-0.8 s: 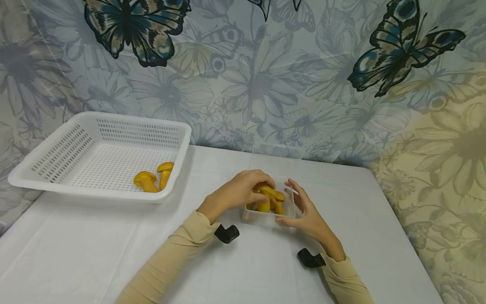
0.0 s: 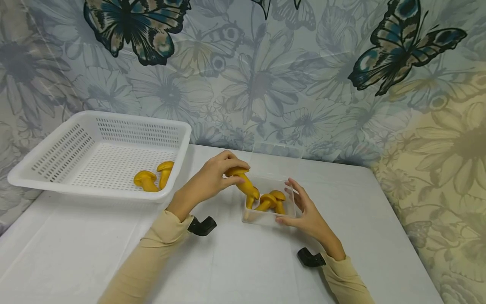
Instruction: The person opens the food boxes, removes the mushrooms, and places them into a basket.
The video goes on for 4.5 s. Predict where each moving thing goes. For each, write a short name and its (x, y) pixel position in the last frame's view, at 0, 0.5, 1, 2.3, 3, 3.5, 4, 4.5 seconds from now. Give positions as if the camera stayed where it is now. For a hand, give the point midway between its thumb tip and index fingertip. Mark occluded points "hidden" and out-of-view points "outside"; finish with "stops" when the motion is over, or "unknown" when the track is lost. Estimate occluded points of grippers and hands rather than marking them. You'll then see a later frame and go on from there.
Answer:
yellow mushroom: (245, 183) (223, 176) (196, 169) (143, 160) (136, 165) (140, 171) stops
left hand: (253, 176) (232, 172) (202, 166) (144, 161) (137, 163) (139, 158) (150, 157) (164, 159)

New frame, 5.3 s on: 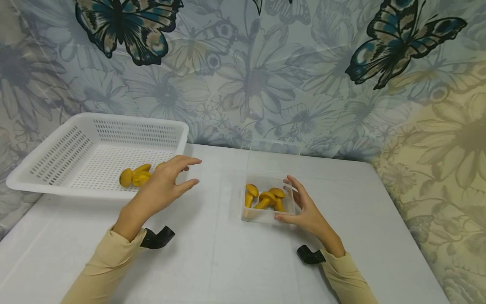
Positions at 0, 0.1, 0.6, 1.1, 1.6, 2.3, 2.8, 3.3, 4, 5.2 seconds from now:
yellow mushroom: (264, 202) (264, 202) (264, 202) (264, 202) (264, 202) (268, 199) (267, 201) (263, 197) (248, 186) (216, 172)
left hand: (205, 173) (214, 175) (244, 179) (268, 186) (280, 194) (280, 201) (279, 202) (276, 197) (258, 180) (220, 170)

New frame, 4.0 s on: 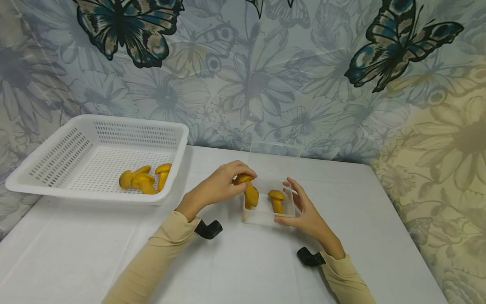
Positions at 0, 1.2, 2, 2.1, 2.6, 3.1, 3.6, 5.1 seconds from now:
yellow mushroom: (248, 187) (216, 174) (176, 159) (171, 156) (156, 155) (146, 161) (149, 162) (156, 161)
left hand: (258, 182) (220, 172) (178, 157) (174, 156) (158, 155) (150, 160) (150, 162) (202, 171)

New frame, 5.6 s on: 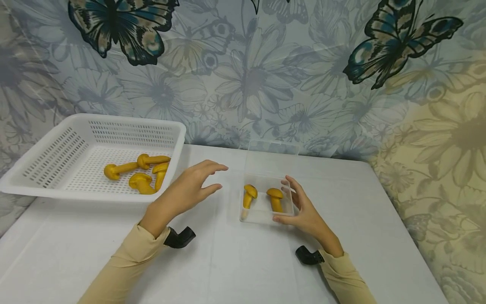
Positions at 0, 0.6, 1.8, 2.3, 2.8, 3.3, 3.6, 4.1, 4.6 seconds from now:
left hand: (230, 179) (256, 185) (286, 194) (287, 198) (282, 203) (283, 198) (286, 195) (285, 202) (283, 199)

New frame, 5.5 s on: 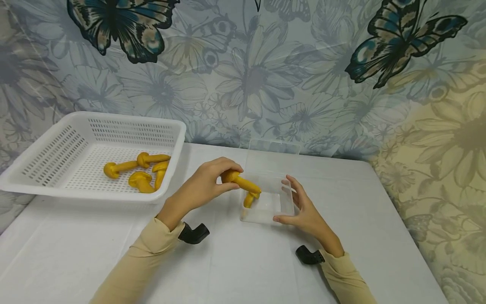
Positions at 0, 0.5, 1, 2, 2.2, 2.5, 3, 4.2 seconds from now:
yellow mushroom: (241, 182) (216, 174) (196, 169) (152, 156) (147, 158) (144, 159) (134, 162) (132, 170)
left hand: (247, 181) (221, 174) (200, 169) (155, 157) (149, 157) (145, 159) (137, 160) (155, 156)

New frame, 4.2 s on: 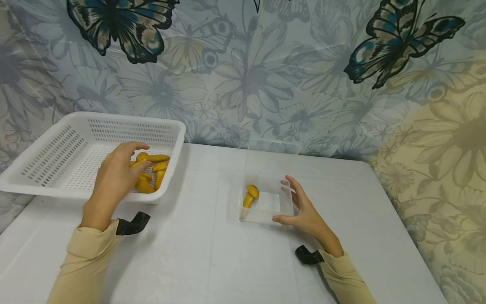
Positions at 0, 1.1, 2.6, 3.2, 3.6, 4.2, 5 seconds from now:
yellow mushroom: (250, 196) (250, 196) (250, 196) (250, 196) (250, 196) (251, 198) (260, 199)
left hand: (155, 156) (193, 167) (250, 185) (266, 189) (270, 193) (268, 193) (270, 187)

